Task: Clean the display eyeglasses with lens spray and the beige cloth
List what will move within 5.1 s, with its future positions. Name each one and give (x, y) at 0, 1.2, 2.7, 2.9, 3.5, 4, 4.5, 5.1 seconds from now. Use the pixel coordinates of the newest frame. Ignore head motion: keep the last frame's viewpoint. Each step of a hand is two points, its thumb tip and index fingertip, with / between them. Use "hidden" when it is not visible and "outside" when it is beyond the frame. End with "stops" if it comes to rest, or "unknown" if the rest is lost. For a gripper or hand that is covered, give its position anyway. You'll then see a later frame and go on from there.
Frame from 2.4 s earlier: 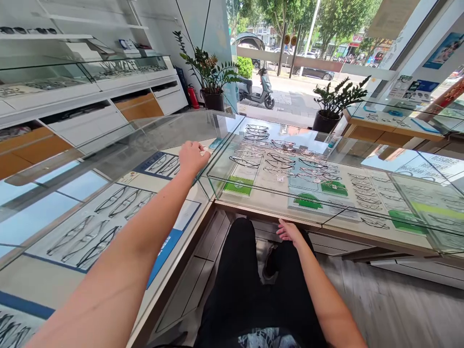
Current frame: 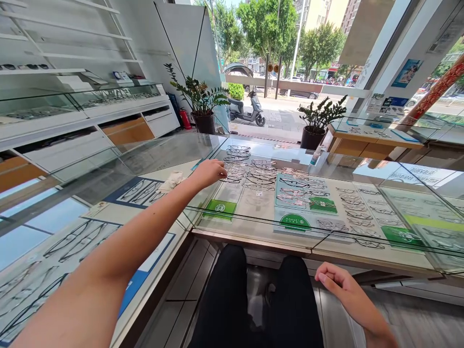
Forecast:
thin metal-frame eyeglasses with tag: hidden (296, 189) (278, 147) (278, 147) (286, 147) (279, 147) (280, 153) (352, 144)
left hand: (223, 176)/(225, 180) (292, 193)/(292, 195) (277, 151)/(273, 150) (277, 152)/(272, 149) (281, 157)/(278, 154) (274, 150)/(269, 147) (281, 160)/(268, 149) (323, 166)/(318, 155)
right hand: (317, 272)/(321, 287) (314, 279)/(319, 294) (276, 154)/(276, 160) (283, 151)/(282, 156) (283, 152)/(301, 141) (286, 160)/(288, 147) (279, 152)/(274, 153) (346, 144)/(340, 144)

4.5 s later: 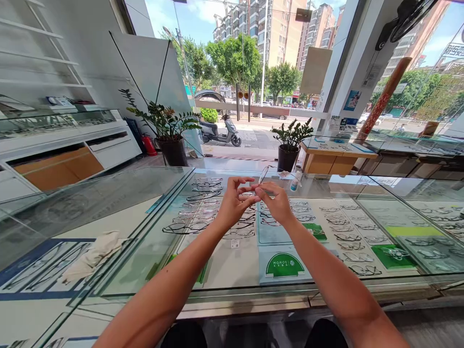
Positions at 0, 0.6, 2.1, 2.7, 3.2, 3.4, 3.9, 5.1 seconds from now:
small white lens spray bottle: (296, 181) (295, 181) (230, 175) (227, 190) (222, 189) (220, 188) (221, 191) (233, 188)
thin metal-frame eyeglasses with tag: (258, 189) (332, 168) (291, 172) (266, 183) (263, 185) (261, 185) (258, 187) (265, 189)
left hand: (260, 197)/(244, 185) (307, 193)/(299, 179) (235, 180)/(229, 166) (221, 170)/(233, 194) (210, 166)/(228, 194) (208, 165)/(226, 195) (207, 167)/(223, 200) (242, 186)/(234, 193)
right hand: (257, 188)/(251, 189) (326, 169)/(319, 168) (281, 178)/(277, 181) (263, 189)/(260, 195) (262, 189)/(257, 195) (261, 190)/(255, 196) (259, 191)/(254, 198) (263, 187)/(259, 192)

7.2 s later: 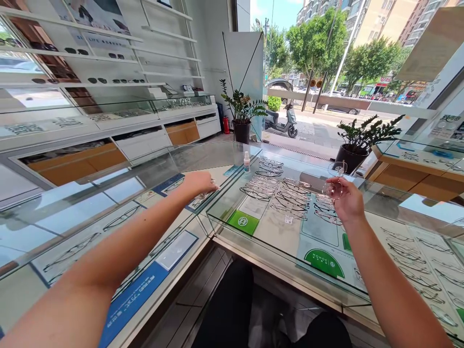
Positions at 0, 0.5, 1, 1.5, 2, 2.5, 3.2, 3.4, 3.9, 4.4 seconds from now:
beige cleaning cloth: (216, 176) (226, 163) (256, 173) (288, 184) (321, 195) (329, 191) (324, 185) (324, 187) (325, 189) (331, 188)
thin metal-frame eyeglasses with tag: (336, 178) (337, 178) (347, 178) (341, 180) (349, 177) (353, 175) (334, 179) (334, 176) (335, 178) (350, 174)
right hand: (339, 180)/(337, 180) (342, 178)/(338, 180) (348, 174)/(345, 177) (346, 173)/(342, 177) (353, 172)/(347, 175) (355, 172)/(350, 174) (342, 175)/(336, 178) (336, 176)/(330, 178) (340, 175)/(335, 177) (356, 173)/(352, 173)

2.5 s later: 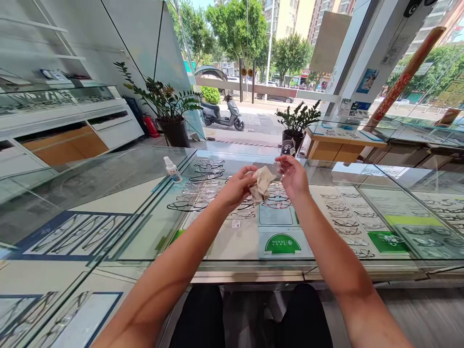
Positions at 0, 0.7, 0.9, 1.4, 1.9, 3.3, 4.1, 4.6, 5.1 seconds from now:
thin metal-frame eyeglasses with tag: (285, 159) (268, 168) (267, 165) (270, 167) (282, 159) (272, 160) (261, 168) (261, 163) (261, 162)
left hand: (262, 178)/(257, 170) (253, 166)/(245, 163) (250, 162)/(249, 163) (258, 170)/(253, 166) (253, 165)/(254, 172) (262, 177)/(263, 178) (270, 180)/(268, 178) (264, 177)/(263, 188) (266, 179)/(264, 172)
right hand: (286, 156)/(282, 159) (273, 162)/(270, 166) (269, 164)/(265, 167) (273, 162)/(270, 165) (286, 157)/(283, 157) (269, 163)/(267, 168) (265, 167)/(261, 172) (263, 170)/(258, 174) (261, 170)/(259, 172)

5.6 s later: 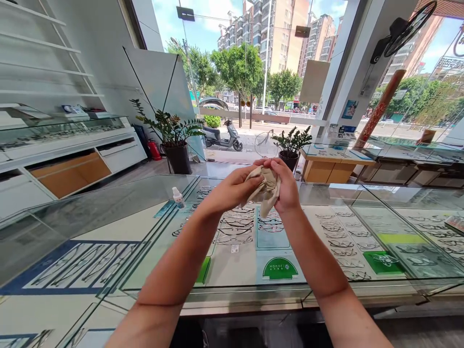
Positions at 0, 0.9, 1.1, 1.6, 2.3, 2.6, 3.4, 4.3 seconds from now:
beige cleaning cloth: (265, 189) (268, 186) (268, 186) (266, 187) (252, 173) (246, 172) (243, 176) (245, 172)
thin metal-frame eyeglasses with tag: (264, 156) (268, 155) (267, 154) (267, 154) (258, 160) (256, 160) (249, 165) (252, 163)
left hand: (269, 180)/(268, 185) (271, 175)/(273, 182) (275, 182)/(275, 174) (269, 166)/(271, 176) (243, 151)/(253, 161) (240, 149)/(248, 157) (249, 154)/(249, 149) (242, 148)/(238, 159)
right hand: (270, 163)/(267, 169) (273, 162)/(271, 167) (272, 161)/(270, 167) (272, 161)/(268, 167) (267, 166)/(265, 173) (265, 167)/(263, 175) (253, 172)/(252, 179) (259, 170)/(257, 178)

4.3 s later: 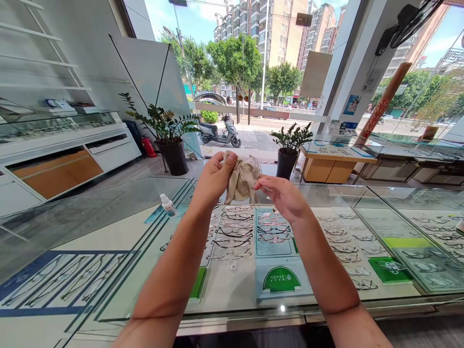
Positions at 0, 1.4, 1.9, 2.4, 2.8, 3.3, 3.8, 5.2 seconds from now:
beige cleaning cloth: (243, 180) (249, 181) (254, 180) (255, 181) (253, 186) (254, 188) stops
thin metal-frame eyeglasses with tag: (251, 171) (252, 169) (255, 168) (257, 167) (254, 171) (259, 179) (255, 175) (254, 172)
left hand: (239, 152)/(235, 163) (255, 166)/(250, 168) (262, 175)/(258, 165) (261, 173)/(259, 172) (262, 170)/(257, 173) (252, 177)/(255, 183) (262, 168)/(256, 177) (266, 179)/(259, 178)
right hand: (259, 179)/(257, 188) (256, 179)/(255, 188) (259, 179)/(258, 187) (259, 182)/(258, 191) (257, 188)/(258, 199) (264, 188)/(264, 199) (258, 192)/(259, 203) (260, 192)/(260, 201)

